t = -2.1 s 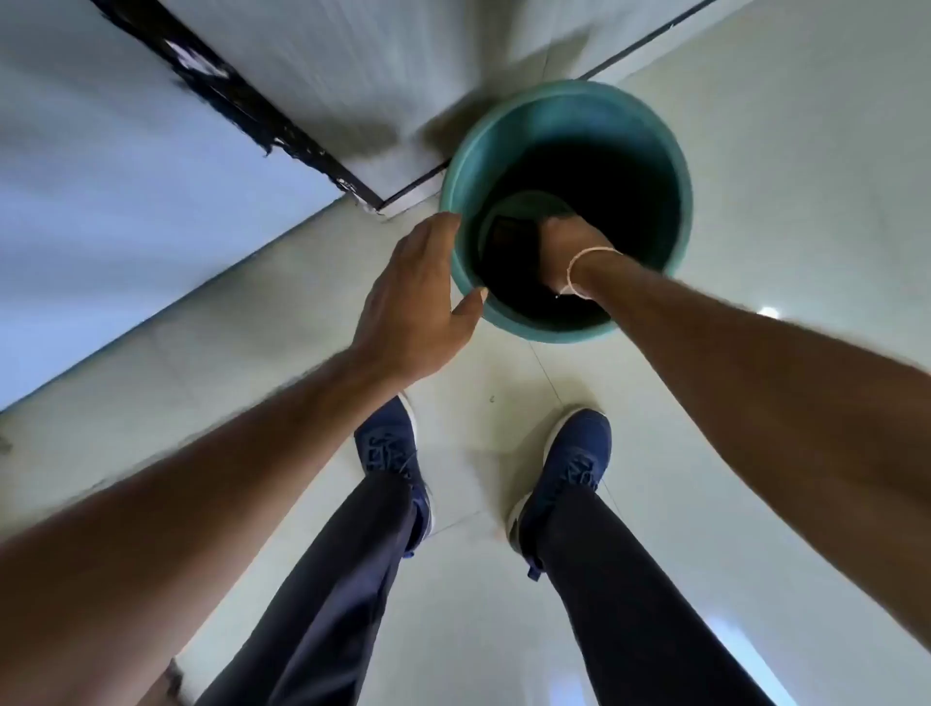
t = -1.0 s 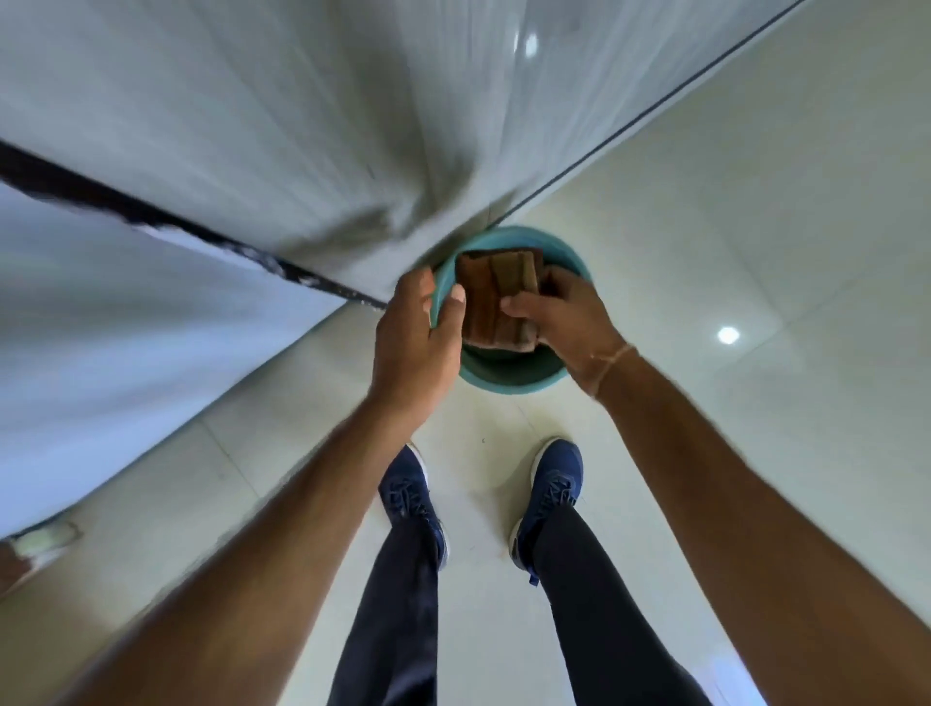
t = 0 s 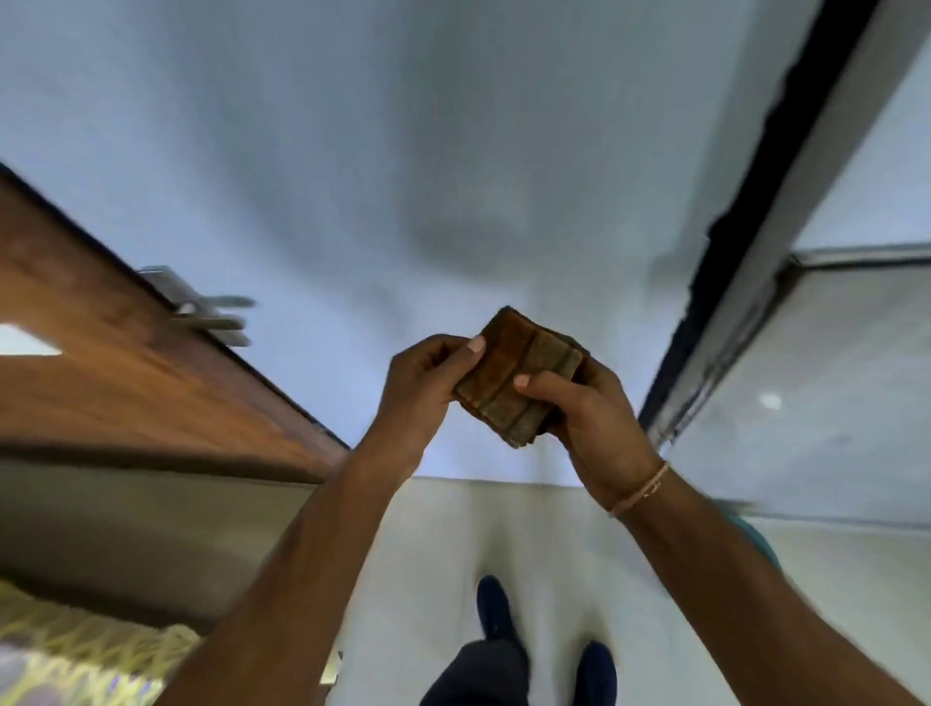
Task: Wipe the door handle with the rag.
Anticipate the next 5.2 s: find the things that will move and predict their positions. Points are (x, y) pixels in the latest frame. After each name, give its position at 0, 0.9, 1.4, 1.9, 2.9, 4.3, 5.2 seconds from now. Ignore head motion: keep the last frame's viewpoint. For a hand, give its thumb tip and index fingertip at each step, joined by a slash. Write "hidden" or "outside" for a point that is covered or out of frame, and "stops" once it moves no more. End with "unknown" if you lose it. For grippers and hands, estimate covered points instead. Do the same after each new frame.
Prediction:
brown folded rag: (518, 374) (183, 317) (181, 314) (189, 310) (186, 308) (211, 312) (209, 311)
left hand: (475, 343)/(484, 362) (127, 320)/(127, 312) (122, 329)/(87, 306) (148, 338)/(86, 300) (149, 344)/(95, 302) (143, 327)/(71, 285) (147, 324)/(81, 287)
right hand: (524, 381)/(519, 349) (195, 330)/(177, 318) (167, 335)/(173, 317) (188, 326)/(179, 300) (182, 326)/(172, 308) (197, 323)/(193, 303) (200, 322)/(199, 307)

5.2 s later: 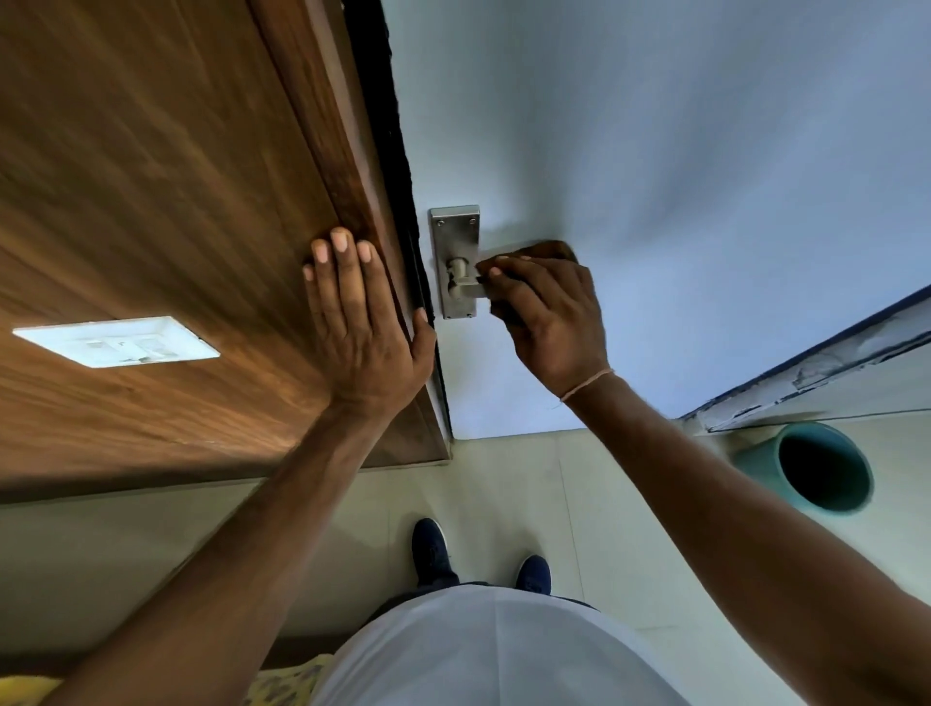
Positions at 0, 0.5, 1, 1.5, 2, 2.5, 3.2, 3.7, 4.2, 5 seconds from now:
brown folded rag: (527, 271) (554, 291) (503, 324) (464, 320) (455, 313) (488, 310) (489, 305) (526, 301) (547, 275) (480, 294)
left hand: (410, 299)/(346, 246) (402, 302)/(341, 249) (402, 302)/(339, 250) (391, 299)/(342, 248) (390, 300)/(341, 248) (393, 300)/(338, 252) (400, 295)/(339, 250) (407, 299)/(347, 250) stops
right hand: (508, 287)/(504, 266) (547, 297)/(558, 265) (528, 303)/(520, 297) (489, 307)/(464, 289) (472, 312)/(459, 296) (502, 326)/(495, 284) (500, 320)/(490, 282) (537, 316)/(533, 284) (534, 300)/(539, 263) (497, 257)/(505, 239)

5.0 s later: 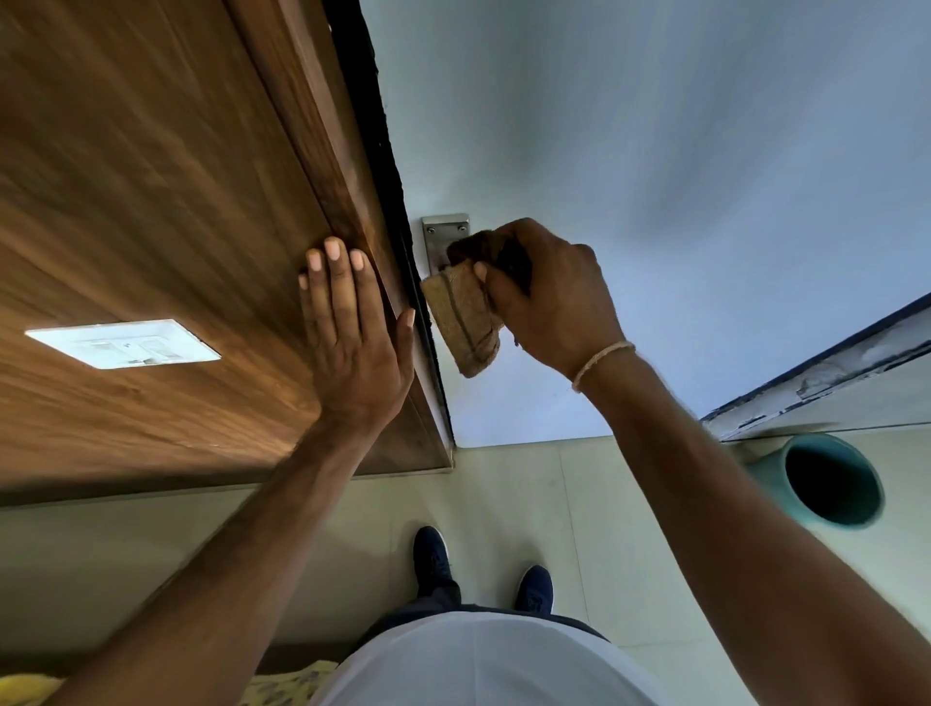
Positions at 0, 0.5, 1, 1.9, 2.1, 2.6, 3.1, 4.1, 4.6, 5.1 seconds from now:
brown folded rag: (470, 298) (483, 302) (478, 305) (477, 310) (494, 306) (508, 315) (504, 340) (474, 313) (462, 299) (463, 297)
left hand: (401, 305)/(338, 255) (392, 306)/(338, 255) (390, 307)/(338, 256) (389, 310)/(341, 257) (391, 310)/(339, 258) (400, 313)/(345, 261) (455, 318)/(458, 318) (413, 313)/(400, 290) (397, 322)/(345, 263) (389, 318)/(341, 265)
right hand: (485, 263)/(494, 246) (515, 260)/(532, 243) (480, 309)/(491, 288) (498, 301)/(499, 277) (494, 307)/(554, 255) (500, 312)/(535, 302) (503, 325)/(534, 304) (477, 303)/(490, 278) (481, 294)/(488, 260) (501, 298)/(482, 256)

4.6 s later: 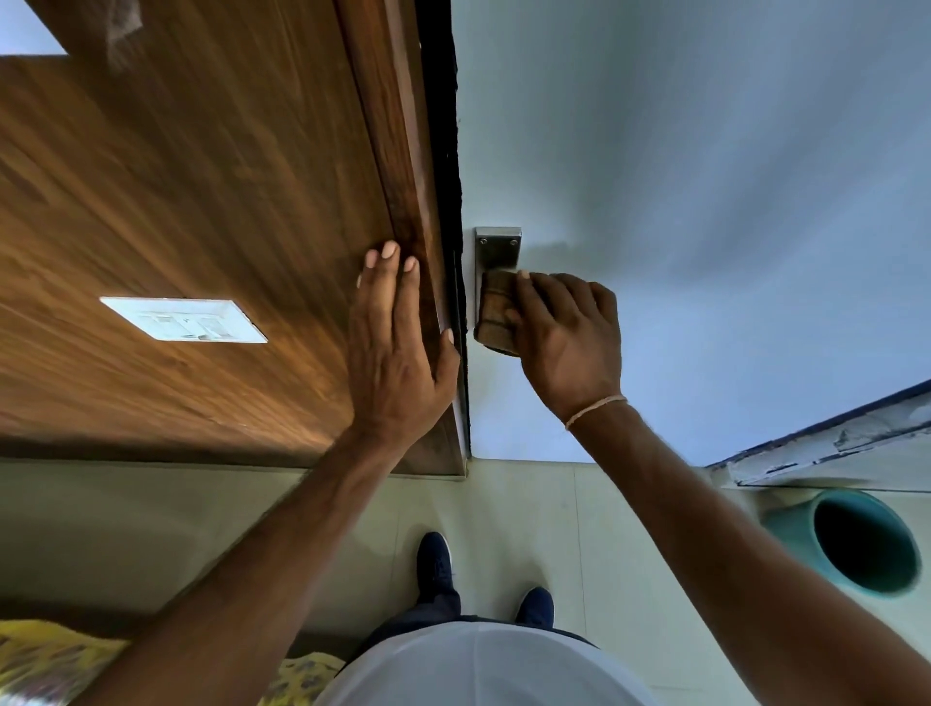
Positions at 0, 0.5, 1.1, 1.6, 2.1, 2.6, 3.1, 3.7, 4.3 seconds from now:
brown folded rag: (505, 310) (507, 308) (492, 298) (522, 299) (501, 296) (512, 303) (530, 302) (571, 340) (497, 333)
left hand: (441, 325)/(400, 264) (434, 321)/(396, 265) (421, 310)/(388, 252) (427, 310)/(389, 250) (435, 310)/(390, 251) (431, 318)/(390, 255) (456, 316)/(402, 254) (454, 315)/(401, 256) (445, 316)/(399, 257)
right hand: (525, 307)/(535, 275) (544, 313)/(530, 270) (486, 304)/(477, 294) (528, 313)/(517, 273) (499, 307)/(491, 278) (517, 322)/(519, 281) (531, 316)/(524, 285) (570, 344)/(589, 322) (515, 330)/(494, 310)

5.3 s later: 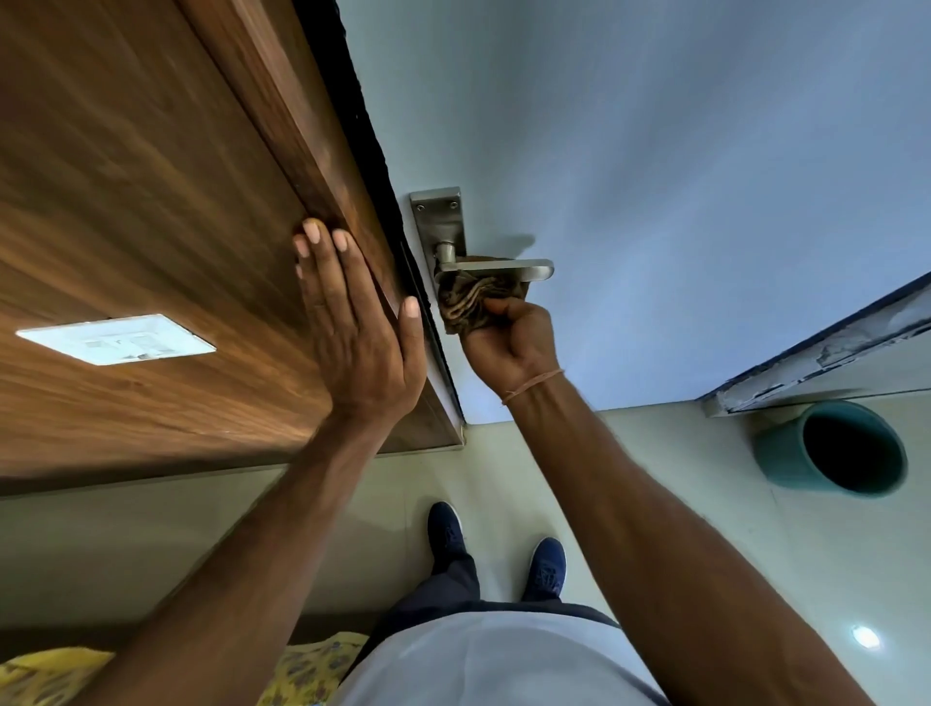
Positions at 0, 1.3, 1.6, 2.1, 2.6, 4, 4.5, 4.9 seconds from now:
brown folded rag: (477, 293) (514, 279) (546, 260) (494, 269) (455, 281) (551, 281) (472, 293) (513, 281)
left hand: (399, 294)/(329, 243) (403, 291)/(329, 245) (403, 292)/(329, 243) (402, 292)/(330, 243) (399, 297)/(331, 242) (413, 294)/(331, 244) (412, 300)/(336, 245) (446, 316)/(399, 249)
right hand: (478, 316)/(475, 271) (519, 297)/(512, 249) (537, 297)/(534, 254) (526, 296)/(502, 248) (458, 290)/(433, 277) (555, 311)/(543, 293) (449, 308)/(463, 277) (523, 288)/(512, 257)

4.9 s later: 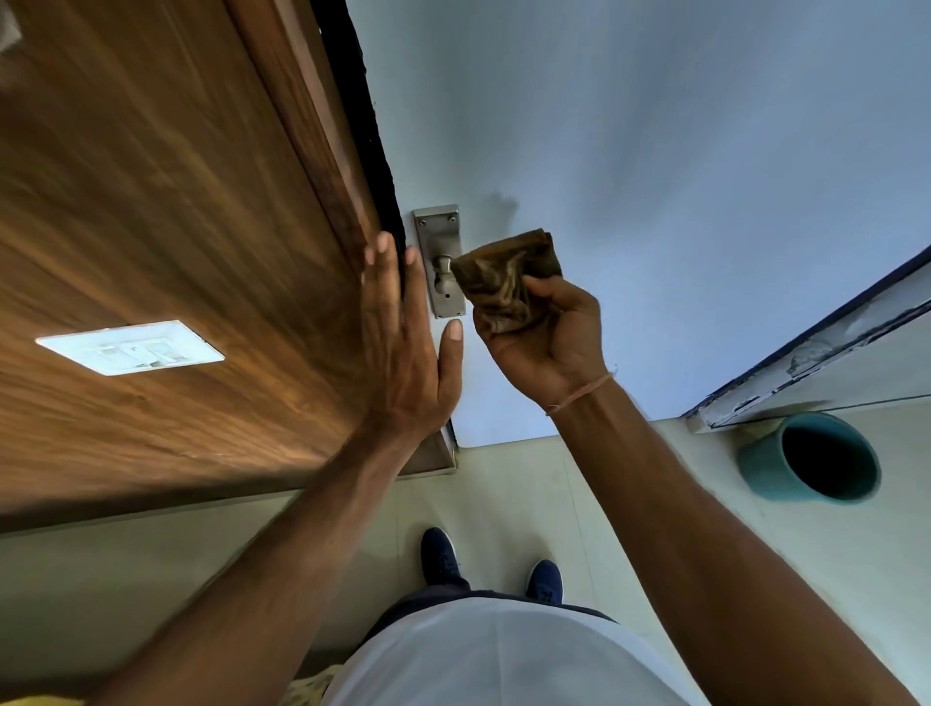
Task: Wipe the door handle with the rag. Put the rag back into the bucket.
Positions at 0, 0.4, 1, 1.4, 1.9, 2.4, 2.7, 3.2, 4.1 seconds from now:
brown folded rag: (508, 280) (568, 297) (857, 407) outside outside outside outside (820, 455) (780, 463)
left hand: (448, 313)/(405, 255) (525, 268)/(534, 246) (872, 373)/(843, 377) outside outside outside (928, 446)/(919, 434) (813, 457)/(804, 453) (800, 463)/(798, 437)
right hand: (517, 286)/(507, 258) (579, 291)/(557, 274) (866, 399)/(836, 399) outside outside outside outside (826, 453)/(824, 453) (796, 463)/(795, 465)

